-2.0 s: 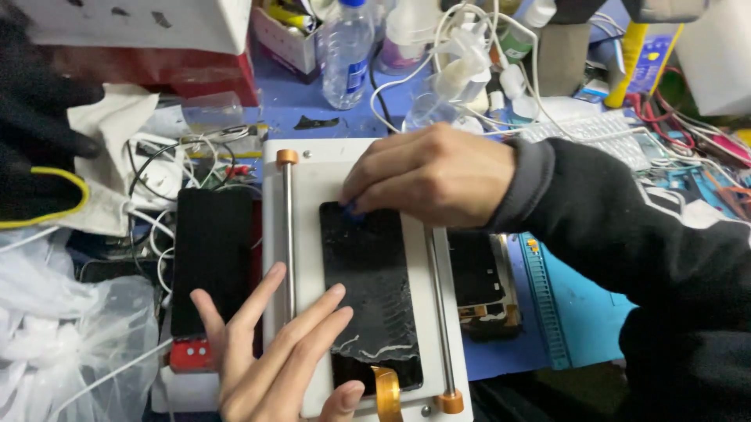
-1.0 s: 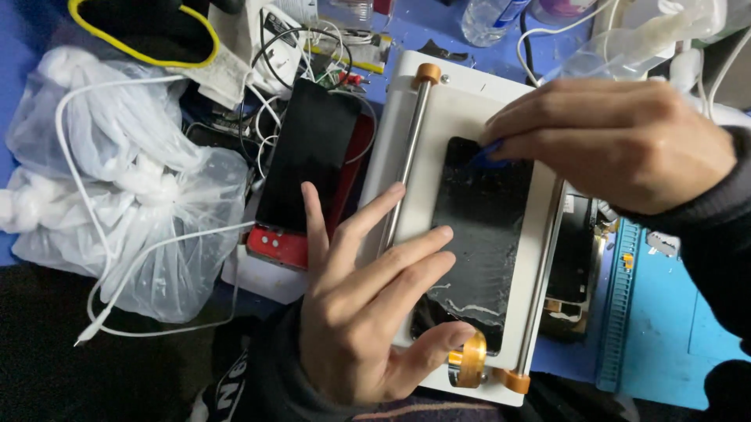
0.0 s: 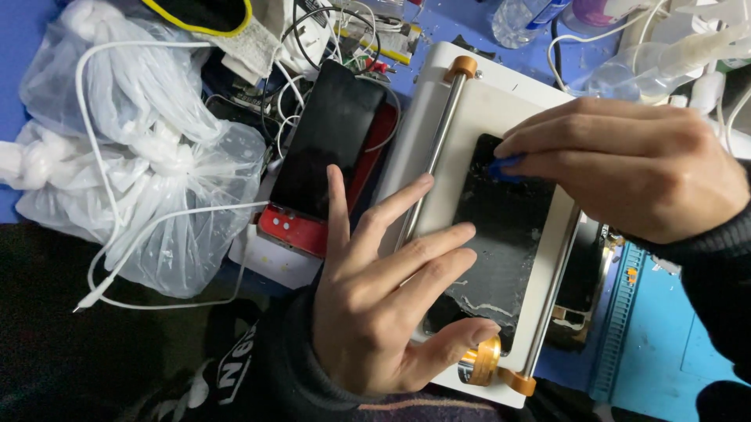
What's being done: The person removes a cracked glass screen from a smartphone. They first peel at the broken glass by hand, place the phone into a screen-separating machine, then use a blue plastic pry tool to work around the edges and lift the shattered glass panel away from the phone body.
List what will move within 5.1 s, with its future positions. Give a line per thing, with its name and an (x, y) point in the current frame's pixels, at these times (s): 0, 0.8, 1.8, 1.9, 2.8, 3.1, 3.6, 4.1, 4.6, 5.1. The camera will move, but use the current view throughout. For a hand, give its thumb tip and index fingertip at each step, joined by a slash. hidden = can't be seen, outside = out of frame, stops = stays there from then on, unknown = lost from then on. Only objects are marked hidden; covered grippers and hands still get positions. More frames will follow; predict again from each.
blue plastic pry tool: (506, 170) (503, 169) (521, 150) (500, 169) (498, 183) (498, 181) (503, 183) (592, 117) (540, 159) (534, 164)
right hand: (555, 155)/(529, 151) (555, 152)/(521, 153) (557, 154)/(527, 153) (553, 156)/(518, 155) (556, 163)/(519, 166) (553, 169)/(516, 168) (559, 165)/(527, 167) (601, 131)/(589, 132) (576, 147)/(550, 156) (569, 155)/(545, 162)

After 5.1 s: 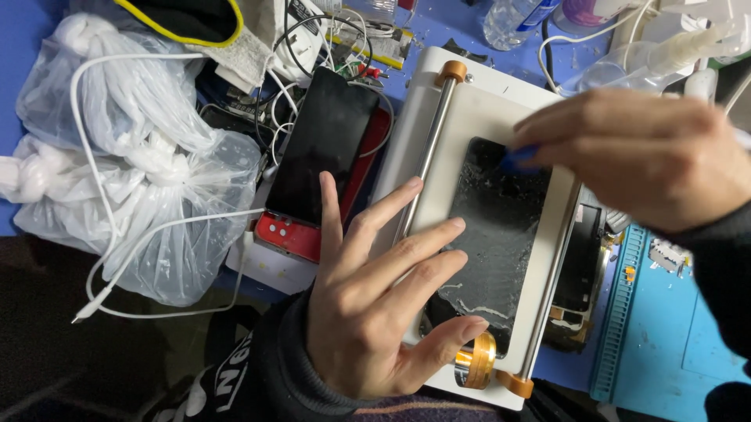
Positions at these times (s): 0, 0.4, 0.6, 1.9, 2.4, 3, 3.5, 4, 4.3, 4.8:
blue plastic pry tool: (520, 159) (513, 172) (514, 175) (508, 172) (503, 178) (509, 163) (499, 180) (508, 171) (509, 178) (616, 141)
right hand: (554, 150)/(531, 157) (552, 158)/(531, 157) (557, 155)/(528, 158) (552, 164)/(530, 160) (549, 164)/(525, 160) (548, 163)/(524, 161) (551, 161)/(522, 165) (550, 164)/(527, 161) (564, 161)/(528, 161) (632, 152)/(619, 141)

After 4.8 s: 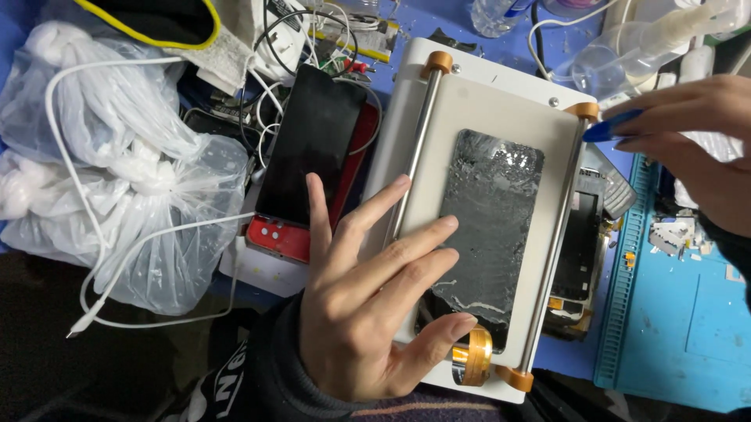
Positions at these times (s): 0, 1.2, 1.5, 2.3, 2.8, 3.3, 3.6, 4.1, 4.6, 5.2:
blue plastic pry tool: (610, 128) (548, 128) (497, 135) (520, 143) (512, 138) (522, 151) (518, 152) (537, 153) (606, 129) (582, 367)
left hand: (470, 318)/(446, 258) (466, 316)/(453, 267) (468, 321)/(459, 258) (462, 324)/(452, 264) (463, 337)/(453, 268) (460, 337)/(452, 271) (459, 337)/(452, 274) (461, 338)/(453, 274) (455, 342)/(452, 281) (502, 417)/(505, 329)
right hand: (627, 139)/(614, 128) (554, 142)/(558, 83) (521, 145)/(515, 120) (535, 148)/(540, 128) (536, 145)/(540, 125) (540, 157)/(541, 137) (539, 156)/(541, 139) (550, 163)/(555, 143) (611, 171)/(615, 150) (582, 366)/(609, 342)

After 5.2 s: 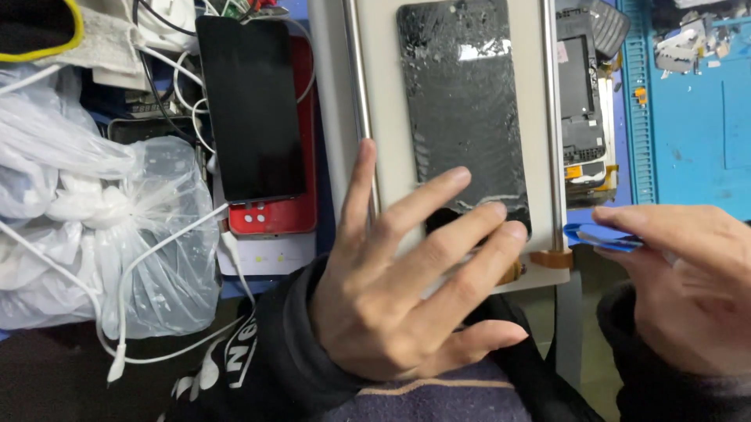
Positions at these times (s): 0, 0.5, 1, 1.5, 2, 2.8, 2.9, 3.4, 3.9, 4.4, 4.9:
blue plastic pry tool: (602, 238) (527, 235) (553, 213) (529, 232) (515, 225) (517, 236) (505, 226) (497, 225) (498, 240) (487, 246) (492, 250)
left hand: (521, 329)/(504, 231) (488, 310)/(510, 289) (477, 315)/(493, 287) (477, 299)/(489, 280) (478, 304)/(486, 275) (478, 309)/(493, 275) (478, 306)/(492, 273) (478, 307)/(491, 274) (469, 303)/(483, 286) (470, 318)/(478, 292) (473, 328)/(474, 296)
right hand: (602, 236)/(628, 202) (562, 246)/(544, 228) (577, 234)/(567, 215) (563, 245)/(544, 228) (550, 243)/(532, 225) (557, 245)/(527, 229) (553, 249)/(524, 229) (533, 257)/(509, 228) (540, 273)/(505, 240) (523, 285)/(490, 245) (540, 300)/(495, 251)

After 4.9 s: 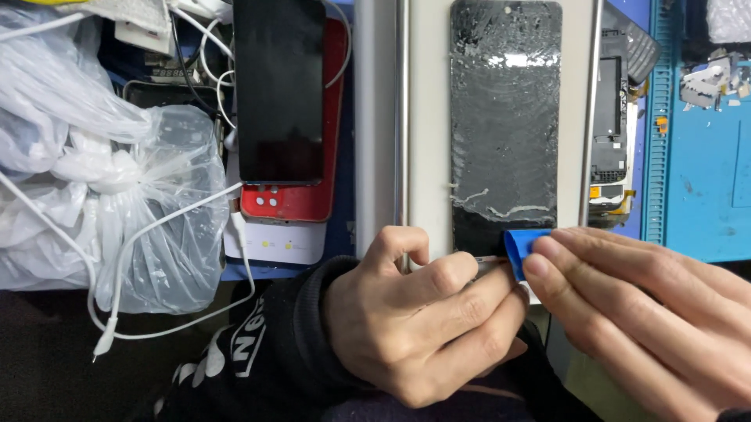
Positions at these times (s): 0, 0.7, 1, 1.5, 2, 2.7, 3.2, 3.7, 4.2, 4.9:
blue plastic pry tool: (526, 246) (530, 232) (549, 238) (537, 221) (552, 246) (556, 222) (557, 230) (562, 231) (568, 244) (566, 223)
left hand: (502, 326)/(507, 293) (503, 321)/(525, 281) (508, 328)/(523, 280) (503, 327)/(524, 280) (506, 329)/(530, 280) (509, 327)/(529, 281) (508, 330)/(527, 285) (508, 332)/(527, 287) (511, 331)/(531, 287) (500, 338)/(529, 293)
right hand: (572, 301)/(531, 247) (573, 262)/(542, 232) (578, 259)/(551, 223) (584, 255)/(554, 225) (594, 275)/(565, 239) (601, 256)/(573, 228) (595, 247)/(569, 223) (593, 258)/(579, 232) (603, 270)/(580, 240) (593, 271)/(591, 233)

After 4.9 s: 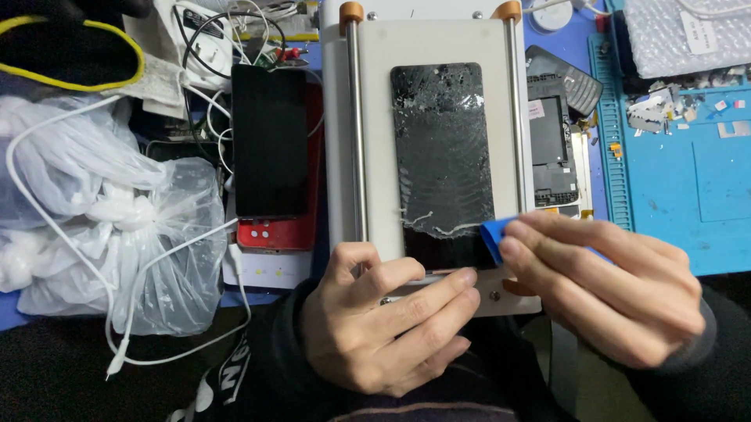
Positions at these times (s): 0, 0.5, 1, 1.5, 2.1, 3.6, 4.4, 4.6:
blue plastic pry tool: (500, 234) (490, 242) (501, 248) (522, 262) (504, 253) (473, 232) (480, 225) (493, 246)
left hand: (455, 334)/(469, 291) (459, 335)/(467, 291) (462, 334)/(470, 292) (471, 344)/(472, 301) (464, 333)/(474, 291) (451, 325)/(457, 281) stops
right hand: (529, 274)/(515, 240) (529, 275)/(505, 244) (536, 276)/(512, 243) (548, 306)/(539, 262) (533, 291)/(523, 252) (508, 257)/(489, 235) (515, 258)/(492, 225) (533, 270)/(502, 237)

